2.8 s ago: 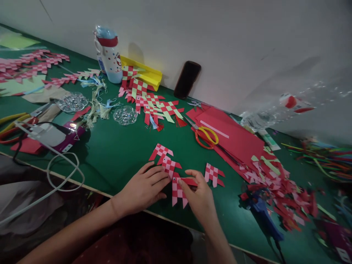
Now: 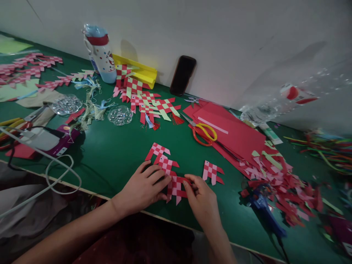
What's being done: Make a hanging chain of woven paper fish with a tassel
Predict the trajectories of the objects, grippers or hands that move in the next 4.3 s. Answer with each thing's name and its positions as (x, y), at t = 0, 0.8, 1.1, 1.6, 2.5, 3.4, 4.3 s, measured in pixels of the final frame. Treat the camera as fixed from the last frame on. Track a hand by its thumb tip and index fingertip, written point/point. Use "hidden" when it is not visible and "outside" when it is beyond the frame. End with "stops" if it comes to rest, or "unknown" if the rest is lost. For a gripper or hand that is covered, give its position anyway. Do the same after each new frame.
left hand: (169, 197)/(170, 179) (170, 199)/(171, 179) (170, 198)/(172, 179) (170, 198)/(171, 178) (165, 193)/(170, 178) (136, 181)/(142, 171) (154, 155)/(152, 130)
right hand: (187, 180)/(184, 177) (187, 180)/(184, 176) (187, 180)/(185, 175) (192, 180)/(189, 176) (196, 180)/(191, 176) (217, 193)/(210, 182) (215, 173)/(216, 160)

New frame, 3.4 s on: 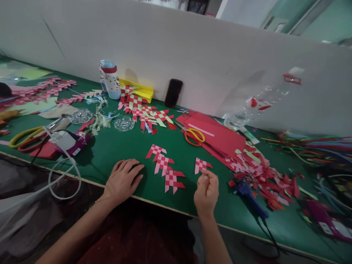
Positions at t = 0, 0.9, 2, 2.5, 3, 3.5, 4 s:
red and pink woven paper fish: (201, 166) (202, 166) (218, 192) (212, 193) (208, 182) (203, 175) (205, 176)
blue hot glue gun: (249, 197) (249, 197) (249, 197) (247, 194) (287, 211) (248, 216) (242, 216)
left hand: (139, 174)/(144, 167) (154, 146)/(152, 129) (216, 188)/(211, 190) (211, 194)/(216, 199) (208, 187)/(214, 191) (199, 182)/(204, 183) (201, 186)/(207, 187)
right hand: (205, 178)/(200, 172) (204, 166)/(204, 156) (223, 196)/(226, 184) (248, 198)/(250, 186) (280, 207)/(269, 202) (256, 227)/(248, 212) (247, 226)/(242, 210)

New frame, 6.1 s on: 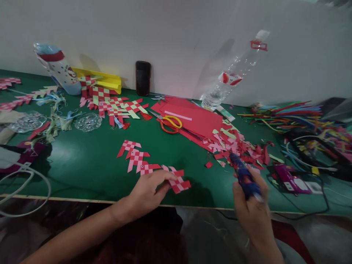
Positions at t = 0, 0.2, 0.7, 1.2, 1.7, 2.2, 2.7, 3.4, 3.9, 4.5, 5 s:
red and pink woven paper fish: (178, 181) (181, 215) (159, 200) (162, 191) (164, 191) (168, 185) (169, 183) stops
left hand: (169, 183)/(178, 183) (172, 210)/(175, 208) (152, 204)/(151, 191) (134, 190)/(140, 188) (142, 193)/(146, 185) (138, 186)/(144, 179) (128, 142)/(126, 140) (129, 142)/(129, 137) (128, 143)/(129, 144) (127, 145)/(129, 139) (129, 142)/(135, 132)

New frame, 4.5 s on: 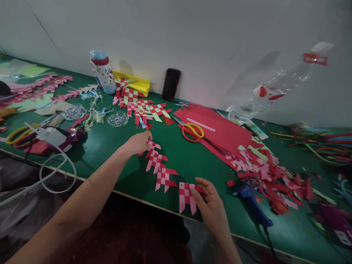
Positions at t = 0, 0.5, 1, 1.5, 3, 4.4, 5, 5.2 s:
red and pink woven paper fish: (163, 176) (167, 179) (158, 173) (159, 170) stops
red and pink woven paper fish: (187, 194) (189, 194) (177, 202) (169, 194) stops
left hand: (148, 145)/(150, 140) (154, 144)/(160, 135) (145, 152)/(154, 149) (152, 193)/(159, 186) (157, 201)/(161, 186) (159, 204)/(162, 185) (161, 201)/(163, 185) (157, 195)/(160, 181)
right hand: (192, 187)/(195, 180) (194, 187)/(198, 179) (182, 192)/(186, 183) (172, 185)/(177, 174) (171, 185)/(177, 173) (195, 188)/(193, 183) stops

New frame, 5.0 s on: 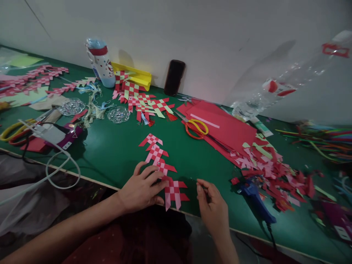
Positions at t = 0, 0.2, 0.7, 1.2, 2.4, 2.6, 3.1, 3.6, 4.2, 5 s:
chain of red and pink woven paper fish: (155, 148) (155, 148) (155, 148) (157, 150) (160, 148) (161, 151) (164, 155) (164, 143) (161, 140) (161, 140)
red and pink woven paper fish: (162, 167) (162, 167) (162, 167) (162, 167) (159, 172) (161, 174) (163, 174) (164, 166) (163, 160) (163, 160)
red and pink woven paper fish: (174, 191) (174, 191) (174, 191) (174, 191) (171, 192) (171, 190) (171, 192) (171, 188) (170, 180) (170, 180)
left hand: (166, 200)/(167, 184) (162, 194)/(165, 181) (140, 145)/(141, 134) (150, 136)/(149, 134) (155, 136)/(156, 126) (154, 140)/(157, 129) (156, 145)/(158, 132) (157, 132)/(159, 120) (151, 169)/(158, 162) (163, 166)/(164, 154)
right hand: (199, 186)/(197, 182) (200, 187)/(197, 183) (194, 192)/(191, 185) (194, 192)/(190, 185) (179, 179)/(184, 157) (172, 177)/(172, 150) (170, 177)/(163, 170) (172, 171)/(168, 153) (171, 183)/(168, 172) (170, 182)/(166, 174)

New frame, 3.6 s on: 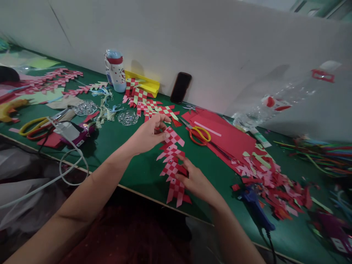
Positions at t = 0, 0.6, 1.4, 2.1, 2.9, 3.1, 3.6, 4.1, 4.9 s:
chain of red and pink woven paper fish: (172, 147) (168, 143) (168, 143) (168, 143) (168, 143) (168, 145) (169, 145) (167, 132) (163, 132)
red and pink woven paper fish: (172, 167) (171, 162) (171, 162) (171, 162) (171, 162) (171, 162) (171, 164) (171, 152) (169, 148)
red and pink woven paper fish: (177, 188) (175, 182) (175, 182) (175, 182) (175, 182) (175, 182) (177, 184) (180, 171) (178, 163)
left hand: (168, 135)/(170, 125) (158, 170)/(164, 164) (168, 168)/(169, 157) (170, 158)/(170, 147) (166, 147)/(167, 140) (161, 137)/(163, 133) (165, 135)/(163, 129) (161, 125)/(163, 117) (125, 115)/(122, 111)
right hand: (177, 173)/(174, 157) (176, 185)/(173, 174) (175, 184)/(171, 176) (185, 184)/(180, 174) (191, 182)/(185, 174) (204, 181)/(196, 175) (203, 180)/(195, 177) (200, 179)/(196, 176) (195, 177)/(194, 175)

